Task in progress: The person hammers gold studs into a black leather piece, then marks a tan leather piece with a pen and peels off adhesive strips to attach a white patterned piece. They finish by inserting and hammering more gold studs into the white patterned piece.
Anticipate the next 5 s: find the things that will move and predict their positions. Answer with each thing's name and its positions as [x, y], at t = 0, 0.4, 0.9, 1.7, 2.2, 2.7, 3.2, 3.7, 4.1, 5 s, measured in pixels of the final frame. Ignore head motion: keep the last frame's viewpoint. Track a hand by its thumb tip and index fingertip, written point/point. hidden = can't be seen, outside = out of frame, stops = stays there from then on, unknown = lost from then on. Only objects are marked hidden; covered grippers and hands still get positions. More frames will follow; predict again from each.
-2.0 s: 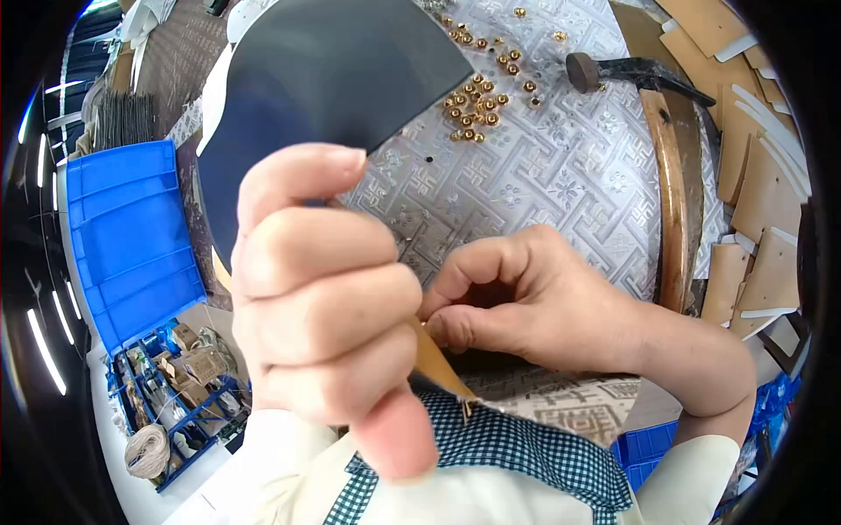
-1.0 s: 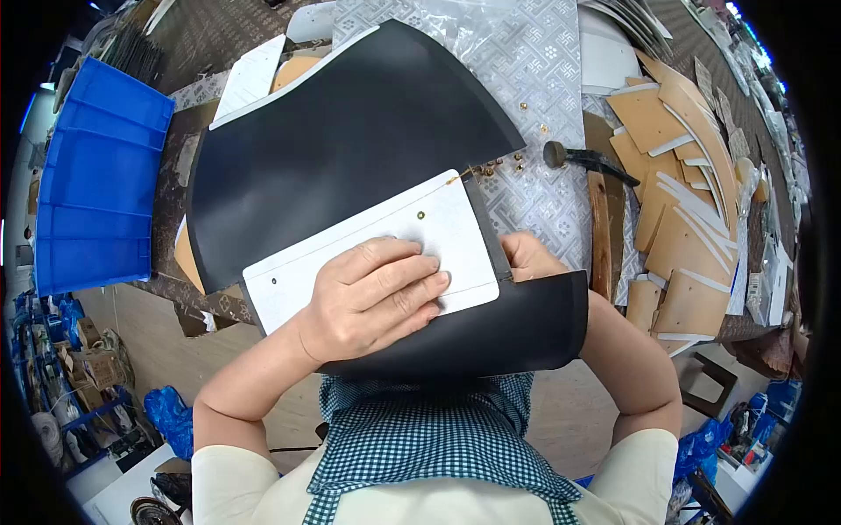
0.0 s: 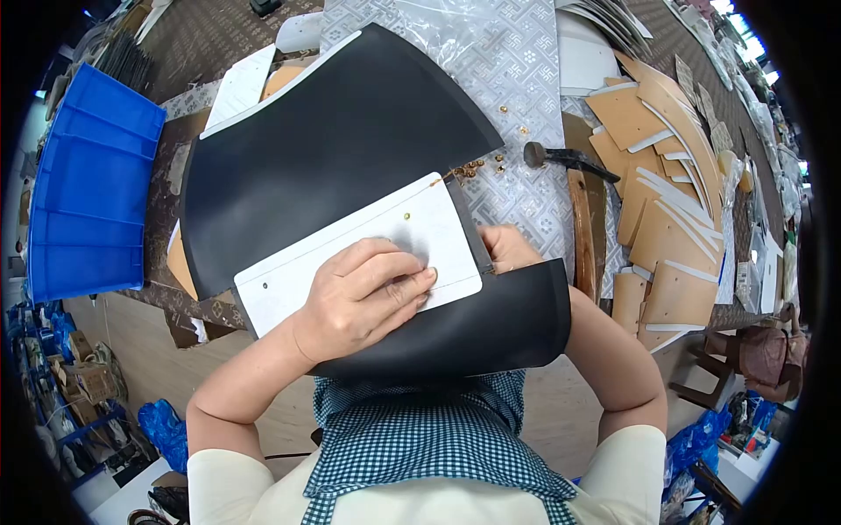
black leather piece with white base panel and patterned reverse: [357, 256] [352, 271] [307, 322] [129, 339] [138, 322] [129, 328] [117, 324] [122, 320] [124, 324] [126, 330]
gold stud: hidden hidden hidden [101, 344] [113, 314] [97, 324] [89, 322] [93, 320] [95, 326] [94, 342]
left hand: [412, 298]/[429, 273] [407, 310]/[419, 291] [360, 390]/[346, 364] [120, 369]/[123, 340] [118, 334]/[123, 311] [96, 322]/[100, 296] [54, 267]/[58, 241] [51, 244]/[53, 219] [49, 237]/[50, 212] [45, 224]/[44, 197]
right hand: [445, 280]/[436, 250] [435, 293]/[430, 260] [400, 334]/[372, 297] [104, 340]/[105, 343] [121, 310]/[114, 308] [102, 316]/[91, 320] [94, 319]/[83, 319] [98, 328]/[93, 318] [104, 332]/[91, 325] [109, 343]/[83, 345]

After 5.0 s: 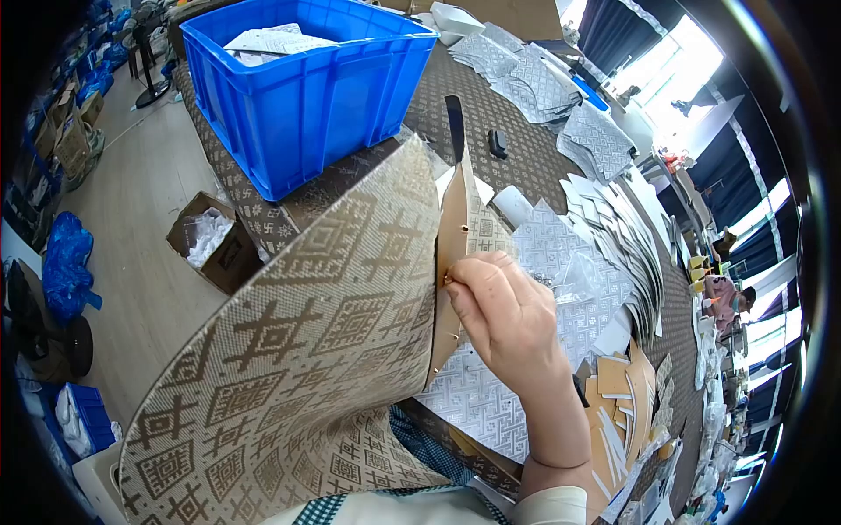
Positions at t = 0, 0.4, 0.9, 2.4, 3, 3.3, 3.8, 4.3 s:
black leather piece with white base panel and patterned reverse: [439, 289] [443, 296] [383, 162] [439, 325] [437, 323] [434, 321] stops
hammer with wooden handle: [569, 403] [569, 403] [569, 403] [569, 403] [567, 403] [533, 388] [523, 387] [524, 386]
left hand: [397, 113]/[399, 91] [404, 109]/[406, 84] [440, 72]/[448, 35] [466, 372]/[489, 351] [459, 374]/[485, 355] [454, 383]/[480, 364] stops
right hand: [456, 292]/[459, 274] [455, 299]/[461, 291] [541, 90]/[520, 101] [520, 385]/[517, 374] [553, 424]/[562, 426] [523, 402]/[534, 388] [513, 400]/[525, 392] [514, 399]/[527, 392]

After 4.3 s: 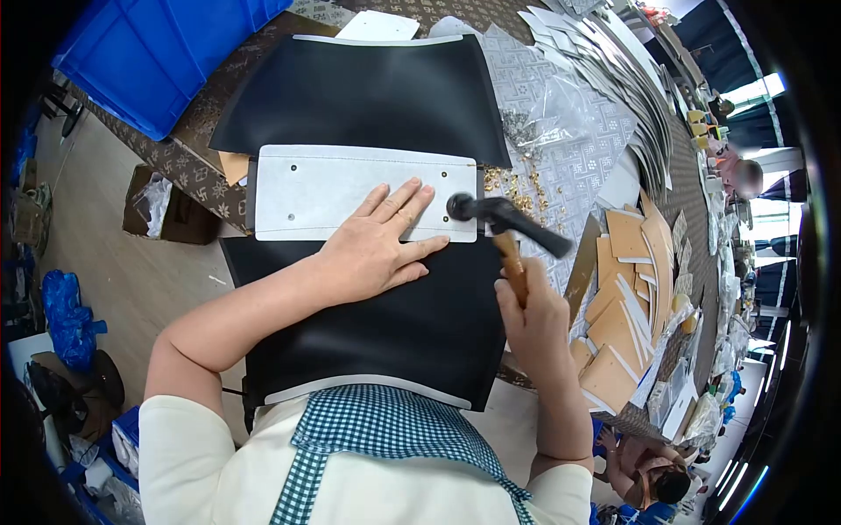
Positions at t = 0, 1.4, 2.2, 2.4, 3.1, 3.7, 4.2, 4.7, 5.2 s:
black leather piece with white base panel and patterned reverse: [365, 193] [363, 197] [366, 195] [363, 193] [393, 117] hidden hidden outside [403, 209]
hammer with wooden handle: [513, 262] [552, 210] [571, 299] [576, 307] stops
left hand: [420, 270]/[443, 239] [416, 276]/[438, 239] [261, 198]/[253, 181] [246, 200]/[244, 190] [261, 100]/[276, 78] unknown
right hand: [502, 284]/[518, 272] [520, 227]/[546, 199] [569, 316]/[571, 311] [561, 306]/[572, 290] [559, 316]/[568, 299] [558, 334]/[557, 324] [553, 320]/[551, 314] [594, 338]/[603, 310] [613, 341]/[611, 291]

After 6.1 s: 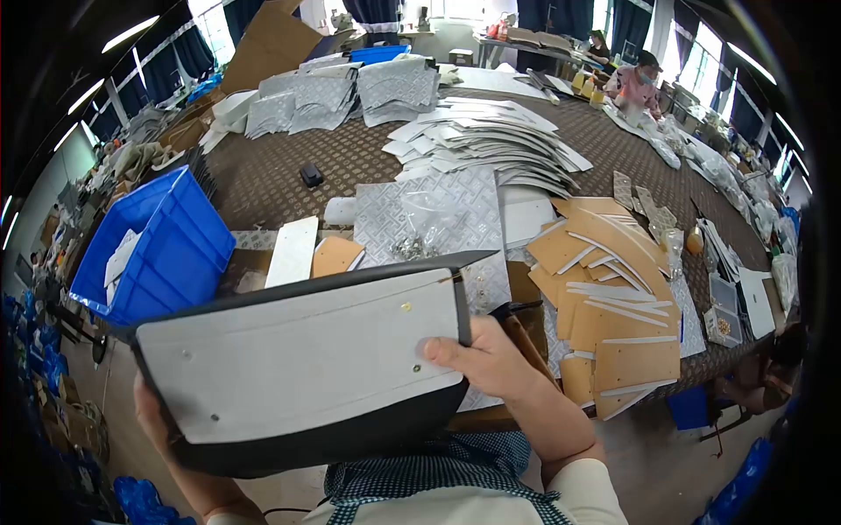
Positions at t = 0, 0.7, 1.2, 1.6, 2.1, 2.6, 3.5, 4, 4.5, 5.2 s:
black leather piece with white base panel and patterned reverse: [302, 361] [383, 46] [449, 64] [479, 99] stops
white patterned piece: [293, 253] [293, 253] [293, 253] [293, 253] [293, 253] [293, 253] [293, 253] [294, 265] [267, 250] [476, 344]
left hand: [160, 379]/[162, 337] [123, 352]/[142, 324] [180, 332]/[200, 327] [311, 356]/[324, 347] [529, 347]/[533, 335] [553, 318]/[557, 276] [335, 334]/[336, 321] [303, 306]/[284, 281] [229, 300]/[232, 291] [431, 420]/[429, 384]
right hand: [426, 347]/[408, 340] [486, 45]/[484, 48] [506, 93]/[507, 85] [523, 237]/[516, 233] [456, 353]/[454, 345] [464, 331]/[467, 330] [519, 336]/[519, 323] [529, 342]/[532, 321] [521, 355]/[524, 343] [486, 362]/[476, 348]

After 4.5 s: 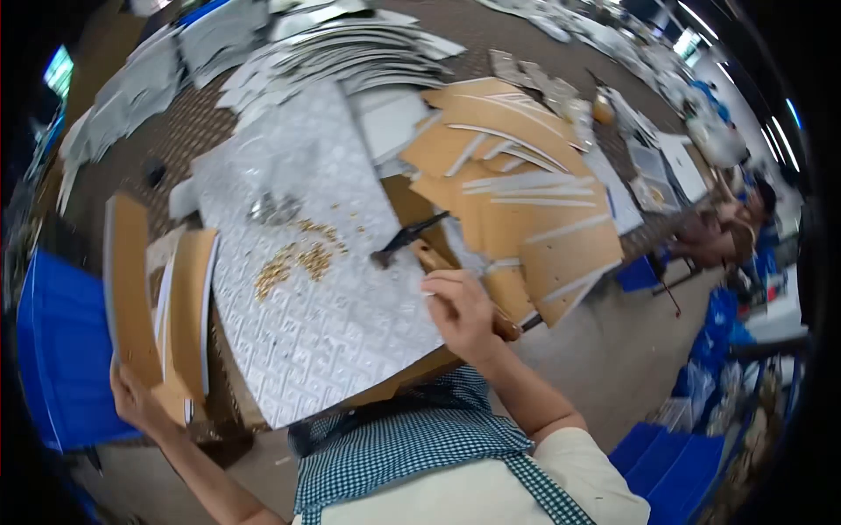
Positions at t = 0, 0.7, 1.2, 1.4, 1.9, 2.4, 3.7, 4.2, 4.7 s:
white patterned piece: [129, 289] [373, 308] [324, 357] [308, 355] [285, 375] [287, 383] [281, 417] [278, 386] [278, 383]
left hand: [123, 368]/[122, 354] [353, 422]/[332, 380] [305, 348]/[263, 307] [281, 339]/[252, 318] [246, 355]/[238, 361] [278, 371]/[265, 364] [295, 411]/[279, 406] [290, 359]/[275, 359] [293, 361]/[276, 357]
right hand: [430, 298]/[428, 286] [389, 326]/[371, 310] [359, 386]/[349, 379] [356, 399]/[333, 381] [373, 348]/[359, 344] [364, 304]/[362, 297] [314, 334]/[311, 331] [342, 330]/[362, 326] [339, 329]/[360, 326]

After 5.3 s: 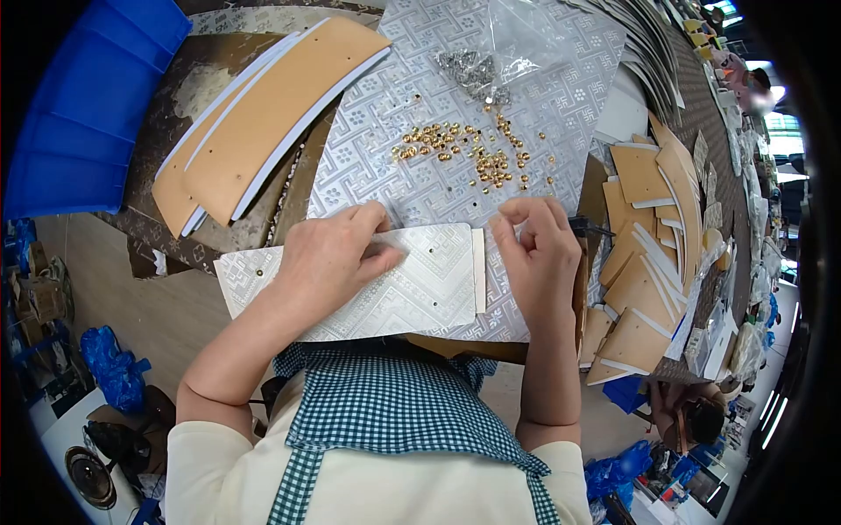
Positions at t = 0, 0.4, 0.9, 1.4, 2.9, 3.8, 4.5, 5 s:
hammer with wooden handle: [582, 273] [582, 273] [582, 273] [582, 273] [629, 419] [575, 284] stops
white patterned piece: [361, 282] [359, 283] [356, 287] [360, 283] [348, 289] [348, 290] [300, 242] [296, 239]
gold stud: hidden hidden hidden hidden hidden hidden [432, 186] [420, 212]
left hand: [395, 256]/[376, 232] [397, 258]/[378, 232] [396, 256]/[377, 230] [398, 257]/[377, 230] [394, 258]/[377, 233] [388, 263]/[368, 240] [267, 211]/[252, 203] [272, 209]/[253, 202]
right hand: [496, 225]/[506, 221] [483, 184]/[484, 181] [440, 256]/[447, 250] [439, 253]/[445, 237] [573, 399]/[577, 380] [488, 193]/[487, 185] [435, 211]/[438, 199] [433, 215]/[436, 212]

